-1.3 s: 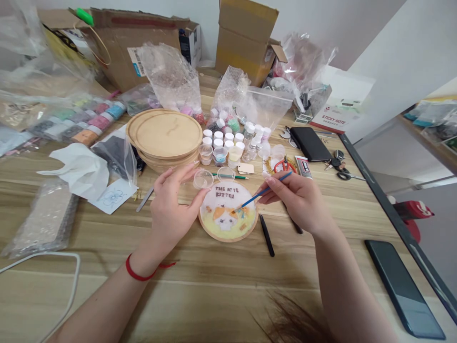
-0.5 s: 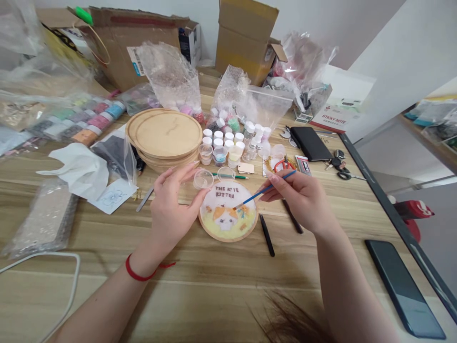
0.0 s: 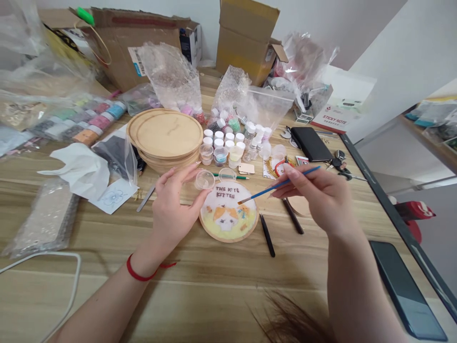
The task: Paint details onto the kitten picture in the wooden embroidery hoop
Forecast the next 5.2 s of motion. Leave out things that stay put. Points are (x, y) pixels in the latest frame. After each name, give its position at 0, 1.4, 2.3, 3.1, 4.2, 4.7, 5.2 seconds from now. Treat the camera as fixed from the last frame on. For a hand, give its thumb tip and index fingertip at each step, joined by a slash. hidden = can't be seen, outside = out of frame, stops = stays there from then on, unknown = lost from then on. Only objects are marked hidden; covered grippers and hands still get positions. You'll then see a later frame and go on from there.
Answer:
blue paintbrush: (278, 185) (281, 181) (266, 192) (265, 192) (249, 179) (262, 192) (257, 195)
left hand: (210, 188)/(198, 166) (207, 186)/(196, 165) (208, 187)/(196, 167) (208, 187)/(198, 166) (215, 192)/(208, 170) (209, 186)/(195, 166) (209, 187)/(196, 166)
right hand: (286, 169)/(281, 182) (295, 159)/(286, 175) (269, 175)/(266, 190) (269, 175)/(266, 189) (266, 164)/(259, 176) (269, 175)/(265, 188) (259, 182)/(255, 194)

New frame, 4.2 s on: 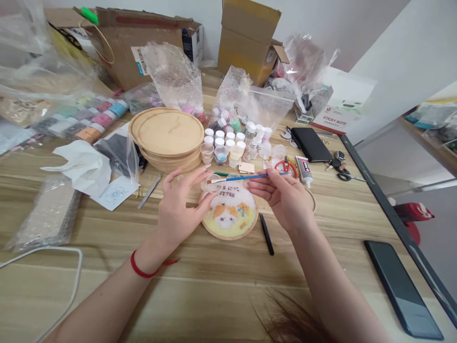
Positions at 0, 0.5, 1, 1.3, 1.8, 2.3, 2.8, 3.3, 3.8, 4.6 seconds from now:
blue paintbrush: (248, 177) (262, 190) (257, 192) (256, 193) (257, 192) (255, 194) (253, 195) (279, 181) (251, 198) (272, 179)
small clear plastic cup with hinged lid: (211, 184) (203, 178) (203, 178) (203, 179) (204, 179) (204, 179) (204, 179) (211, 187) (212, 193) (195, 174)
left hand: (215, 190)/(209, 168) (209, 184)/(196, 164) (210, 185)/(197, 164) (210, 185)/(198, 165) (210, 185)/(199, 164) (210, 185)/(199, 164) (210, 185)/(198, 166) (216, 192)/(209, 168) (216, 196)/(220, 178) (202, 181)/(187, 159)
right hand: (266, 162)/(258, 175) (269, 173)/(264, 186) (258, 180)/(255, 193) (258, 181)/(254, 194) (260, 180)/(255, 192) (256, 182)/(251, 196) (255, 184)/(251, 197) (294, 174)/(280, 178) (255, 199)/(247, 198) (286, 161)/(280, 175)

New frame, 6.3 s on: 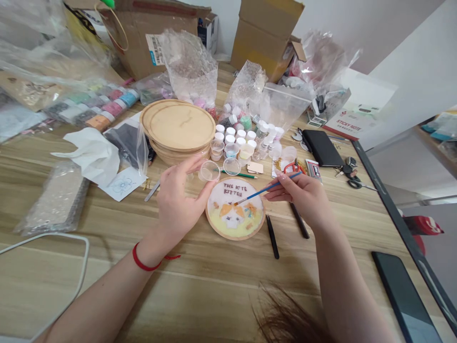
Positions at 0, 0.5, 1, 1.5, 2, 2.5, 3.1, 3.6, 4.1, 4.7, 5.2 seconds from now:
blue paintbrush: (266, 189) (266, 189) (265, 189) (263, 189) (290, 178) (269, 187) (289, 182) (274, 186) (270, 188) (268, 188) (264, 189)
small clear plastic cup with hinged lid: (209, 172) (209, 173) (210, 173) (210, 173) (215, 178) (221, 184) (204, 170) (206, 170) stops
left hand: (215, 179)/(203, 156) (215, 180)/(203, 157) (214, 180)/(203, 158) (214, 180)/(203, 158) (219, 184)/(212, 161) (224, 189)/(225, 169) (210, 177)/(196, 153) (213, 177)/(200, 156) stops
right hand: (275, 172)/(271, 185) (275, 171)/(272, 184) (276, 172)/(272, 185) (271, 172)/(267, 185) (313, 163)/(299, 173) (279, 179)/(268, 185) (306, 164)/(298, 177) (281, 168)/(278, 183) (277, 170)/(274, 184) (277, 171)/(273, 184) (275, 172)/(270, 184)

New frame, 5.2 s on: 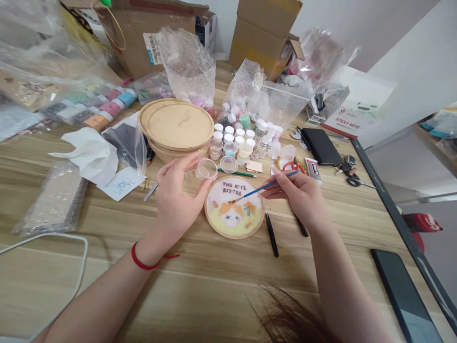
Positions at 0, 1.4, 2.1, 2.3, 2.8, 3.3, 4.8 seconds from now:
blue paintbrush: (263, 188) (276, 186) (272, 187) (276, 185) (277, 185) (277, 179) (267, 189)
small clear plastic cup with hinged lid: (206, 171) (207, 170) (208, 171) (207, 171) (208, 171) (220, 183) (211, 174)
left hand: (212, 177)/(201, 155) (212, 177)/(201, 156) (213, 178)/(201, 156) (213, 178)/(201, 157) (213, 178)/(202, 157) (223, 189)/(224, 167) (216, 181)/(209, 161)
right hand: (274, 170)/(269, 183) (281, 166)/(279, 183) (276, 169)/(274, 184) (282, 167)/(277, 182) (283, 167)/(280, 182) (297, 170)/(284, 175) (272, 170)/(270, 186)

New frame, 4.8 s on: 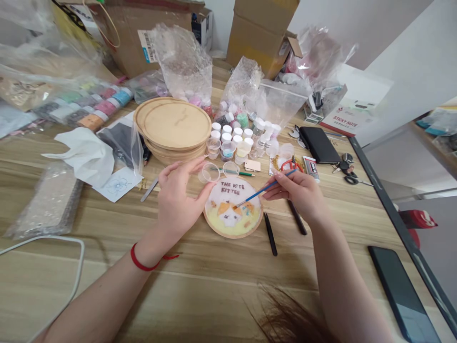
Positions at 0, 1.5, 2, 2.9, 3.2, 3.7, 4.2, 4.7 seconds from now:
blue paintbrush: (265, 189) (273, 186) (272, 186) (279, 184) (281, 176) (266, 184) (250, 177) (295, 176)
small clear plastic cup with hinged lid: (208, 173) (209, 174) (209, 175) (211, 175) (216, 181) (218, 180) (212, 175) (207, 171)
left hand: (214, 181)/(206, 160) (214, 181)/(208, 161) (213, 181)/(208, 161) (215, 181)/(209, 162) (219, 186)/(216, 164) (221, 188)/(218, 169) (216, 182)/(212, 161) (210, 178)/(202, 157)
right hand: (270, 169)/(268, 185) (278, 168)/(277, 182) (277, 167)/(274, 182) (291, 166)/(283, 179) (303, 161)/(290, 170) (279, 186)/(267, 186) (265, 169)/(255, 175) (304, 157)/(300, 171)

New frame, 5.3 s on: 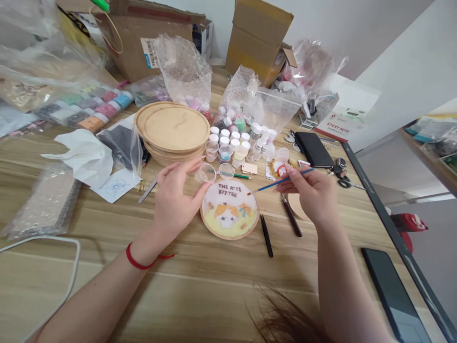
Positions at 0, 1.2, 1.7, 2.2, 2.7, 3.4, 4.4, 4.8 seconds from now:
blue paintbrush: (281, 181) (283, 180) (289, 178) (286, 184) (254, 185) (261, 178) (256, 184) (255, 184)
small clear plastic cup with hinged lid: (206, 173) (206, 175) (206, 175) (215, 182) (214, 184) (197, 169) stops
left hand: (208, 180)/(203, 161) (210, 181)/(204, 162) (209, 182)/(204, 162) (216, 189)/(214, 168) (215, 187)/(217, 170) (203, 176)/(195, 157) stops
right hand: (286, 165)/(282, 178) (287, 166)/(284, 178) (296, 163)/(290, 174) (306, 175)/(292, 179) (268, 180)/(259, 183) (279, 165)/(271, 175) (265, 169)/(260, 180) (265, 169)/(260, 180)

